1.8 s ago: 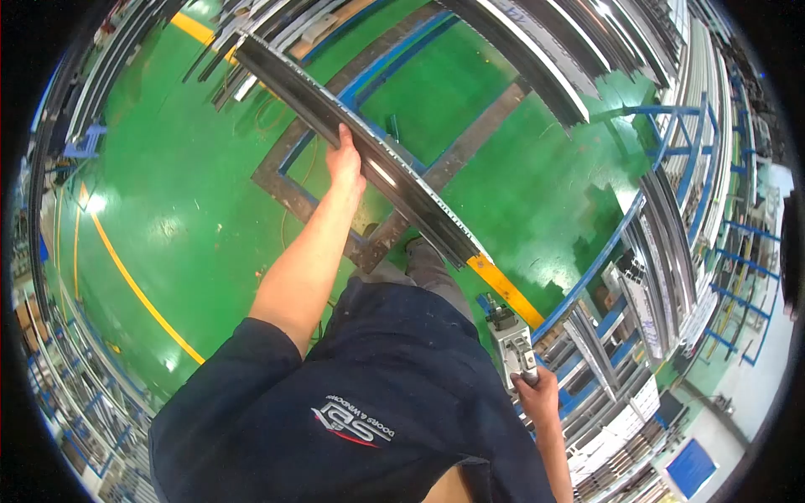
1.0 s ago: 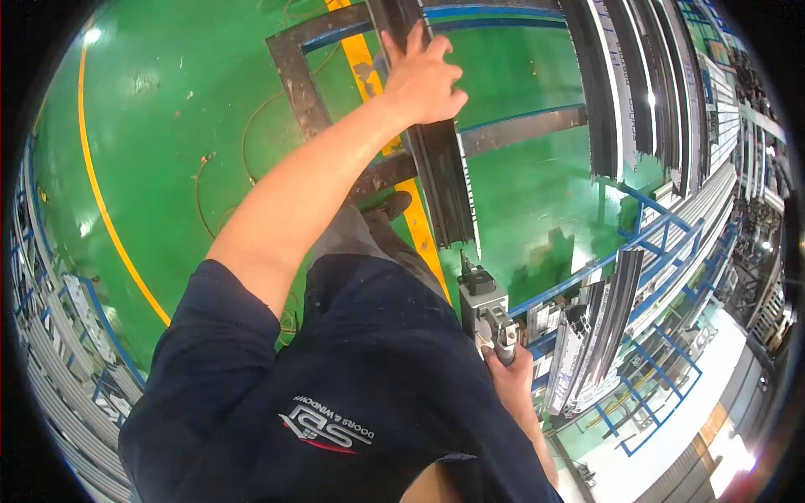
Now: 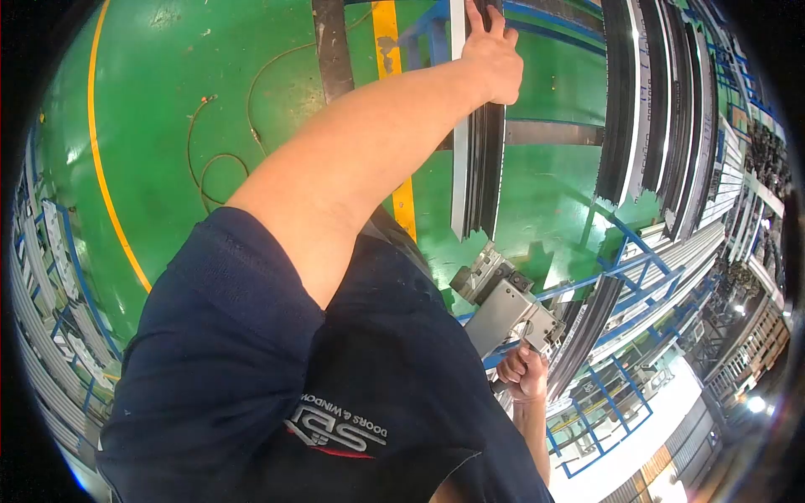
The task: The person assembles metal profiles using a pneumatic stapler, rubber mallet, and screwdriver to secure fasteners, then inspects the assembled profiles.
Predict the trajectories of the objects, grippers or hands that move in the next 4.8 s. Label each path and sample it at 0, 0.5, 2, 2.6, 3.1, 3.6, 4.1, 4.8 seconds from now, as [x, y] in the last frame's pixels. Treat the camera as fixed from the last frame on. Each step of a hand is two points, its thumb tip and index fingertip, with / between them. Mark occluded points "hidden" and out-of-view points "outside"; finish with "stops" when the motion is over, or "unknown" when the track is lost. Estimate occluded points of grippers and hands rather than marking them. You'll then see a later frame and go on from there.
black aluminium profile with white film: [482, 107] [482, 108] hidden [463, 104] [464, 103] [466, 105] [464, 106] [462, 123]
silver pneumatic tool with grey handle: [508, 309] [518, 311] [493, 291] [493, 287] [498, 289] [494, 286] [499, 285] [492, 284]
right hand: [524, 347]/[523, 359] [538, 345]/[535, 357] [495, 338]/[495, 342] [490, 331]/[491, 333] [495, 329]/[494, 333] [493, 330]/[495, 330] [496, 326]/[501, 328] [491, 333]/[493, 324]

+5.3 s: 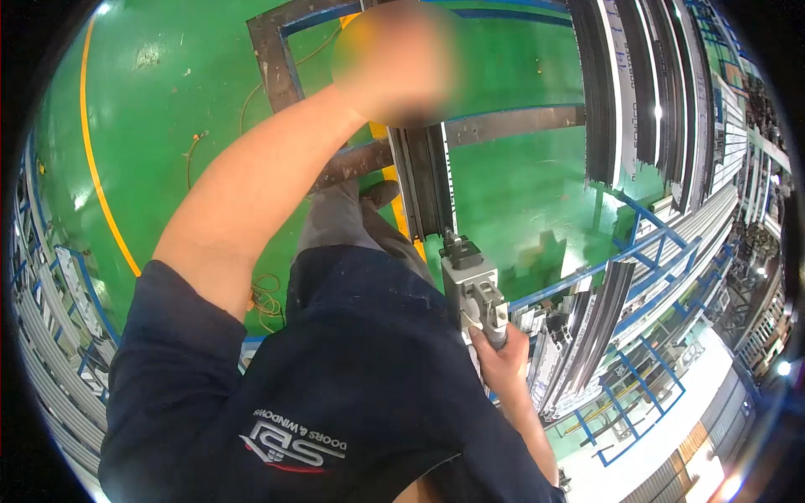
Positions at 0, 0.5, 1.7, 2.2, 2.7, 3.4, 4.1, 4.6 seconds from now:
black aluminium profile with white film: [418, 131] [406, 113] [399, 86] [402, 86] [406, 97] [404, 91] [401, 82] [366, 66]
silver pneumatic tool with grey handle: [473, 288] [464, 288] [473, 283] [463, 276] [465, 271] [462, 267] [459, 255] [419, 233]
left hand: [443, 79]/[436, 63] [432, 8]/outside [419, 35]/outside [393, 19]/[426, 39] [395, 35]/[417, 48] [394, 32]/[412, 46] [405, 12]/[416, 26] [387, 27]/[376, 36]
right hand: [478, 334]/[480, 325] [458, 339]/[467, 320] [483, 319]/[483, 319] [467, 316]/[474, 321] [472, 313]/[473, 318] [473, 308]/[478, 315] [496, 263]/[494, 274] [481, 218]/[460, 242]

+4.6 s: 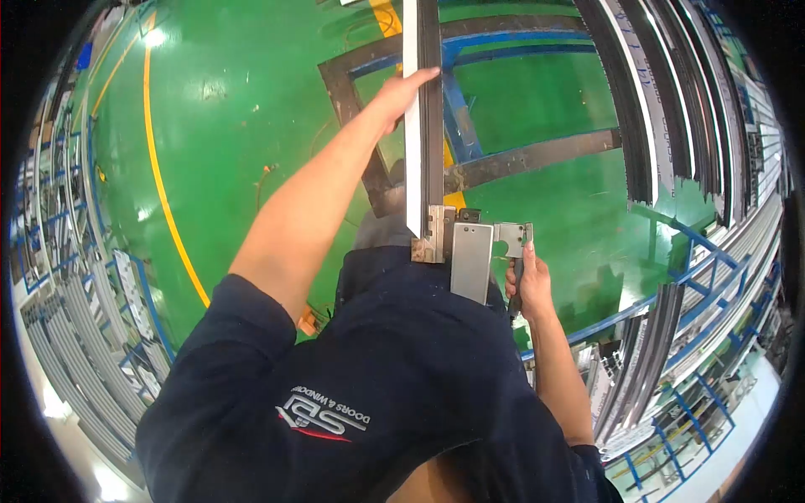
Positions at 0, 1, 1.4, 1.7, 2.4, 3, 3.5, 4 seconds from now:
black aluminium profile with white film: [423, 107] [437, 100] [443, 90] [451, 97] [457, 91] [432, 108] [468, 147] [408, 152]
silver pneumatic tool with grey handle: [475, 255] [471, 254] [474, 254] [477, 258] [478, 253] [506, 304] [516, 299] [525, 296]
left hand: [436, 72]/[429, 80] [450, 83]/[444, 93] [454, 83]/[443, 88] [464, 84]/[450, 80] [479, 92]/[456, 88] [439, 140]/[441, 145] [455, 118]/[486, 84] [402, 100]/[430, 98]
right hand: [530, 240]/[513, 264] [529, 250]/[507, 269] [532, 252]/[509, 269] [534, 255]/[510, 273] [531, 250]/[505, 268] [476, 348]/[498, 349] [506, 351]/[517, 356] [531, 337]/[538, 345]

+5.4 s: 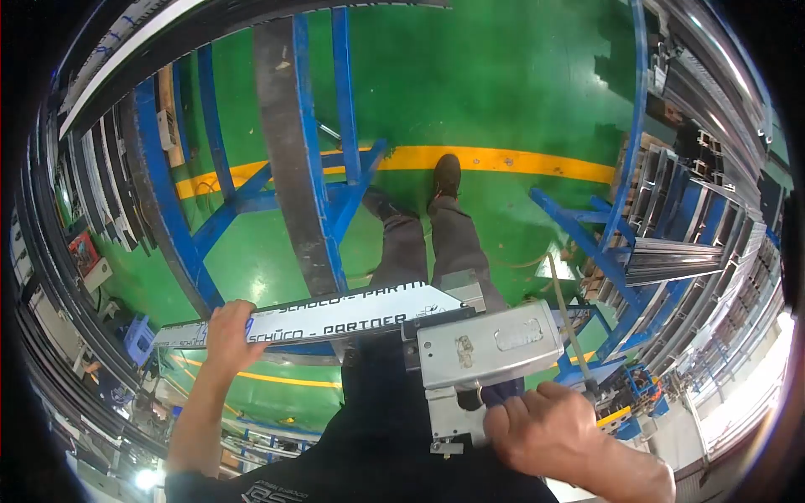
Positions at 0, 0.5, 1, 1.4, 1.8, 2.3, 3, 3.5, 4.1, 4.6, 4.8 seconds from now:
black aluminium profile with white film: [306, 322] [310, 334] [309, 329] [302, 322] [258, 328] [278, 301] [275, 277] [262, 286] [230, 302] [223, 298] [224, 308]
silver pneumatic tool with grey handle: [478, 356] [474, 359] [471, 361] [473, 355] [472, 357] [448, 369] [446, 363] [416, 325] [402, 259] [401, 263] [400, 274]
left hand: [265, 340]/[253, 314] [261, 346]/[250, 314] [273, 342]/[248, 312] [265, 339]/[245, 307] [200, 318]/[174, 349] [189, 305]/[173, 305] [196, 299]/[213, 299] [221, 303]/[227, 282] [224, 320]/[220, 288] [233, 309]/[229, 285] [237, 318]/[237, 290]
right hand: [509, 426]/[516, 429] [511, 433]/[511, 427] [504, 446]/[502, 443] [500, 437]/[502, 432] [498, 403]/[522, 384] [482, 409]/[495, 396] [491, 397]/[502, 398] [429, 344]/[467, 335] [388, 236]/[421, 229] [392, 236]/[421, 233] [394, 245]/[418, 244]

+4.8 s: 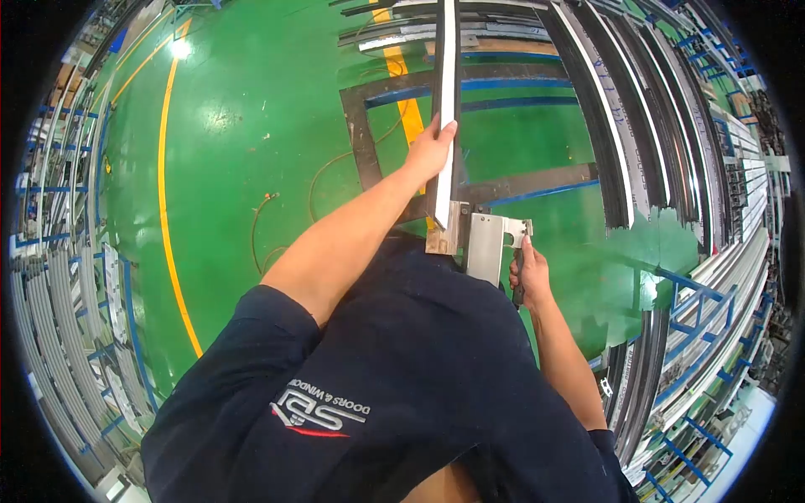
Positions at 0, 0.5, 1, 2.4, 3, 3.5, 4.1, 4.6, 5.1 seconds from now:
black aluminium profile with white film: [445, 111] [443, 114] [442, 121] [454, 151] [430, 155] [438, 139] [435, 145] [434, 152] [436, 152]
silver pneumatic tool with grey handle: [487, 245] [482, 250] [478, 252] [480, 287] [471, 283] [493, 276] [495, 281] stops
left hand: [454, 124]/[444, 121] [448, 128]/[436, 123] [442, 131]/[438, 128] [469, 169]/[439, 135] [423, 141]/[436, 159] [449, 120]/[449, 144] [451, 124]/[448, 143] [449, 132]/[439, 140] [448, 145]/[439, 142]
right hand: [526, 236]/[513, 251] [523, 241]/[511, 261] [522, 242]/[505, 256] [517, 266]/[496, 280] [542, 269]/[518, 293] [570, 265]/[545, 280] [573, 266]/[545, 280] [562, 270]/[536, 292] [566, 266]/[540, 283]

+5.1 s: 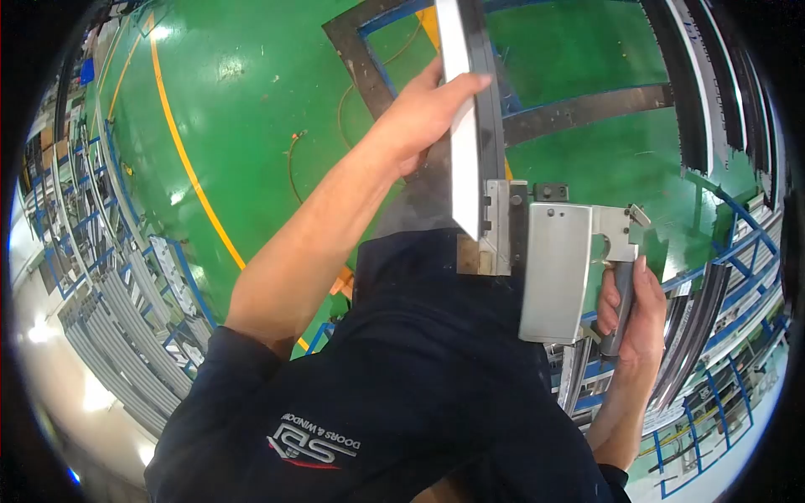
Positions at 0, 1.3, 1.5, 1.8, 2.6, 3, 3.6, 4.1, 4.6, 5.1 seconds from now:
black aluminium profile with white film: [472, 88] [473, 43] [472, 43] [474, 46] [473, 44] [477, 45] [477, 42] [471, 44] [474, 29] [485, 51]
silver pneumatic tool with grey handle: [558, 264] [544, 226] [542, 223] [543, 226] [547, 227] [546, 228] [545, 220] [556, 236] [491, 225] [428, 230]
left hand: [488, 82]/[473, 68] outside/[449, 11] outside/[446, 9] outside/[446, 11] [473, 13]/[459, 21] [477, 30]/[457, 33] [476, 14]/[462, 23] [475, 21]/[453, 34] [412, 77]/[389, 75] [402, 287]/[396, 259]
right hand: [645, 253]/[612, 264] [574, 255]/[546, 291] [578, 254]/[549, 288] [568, 263]/[547, 292] [556, 278]/[550, 276] [538, 274]/[548, 263] [538, 272]/[546, 266] [544, 295]/[547, 288] [448, 294]/[464, 255] [472, 307]/[457, 289]

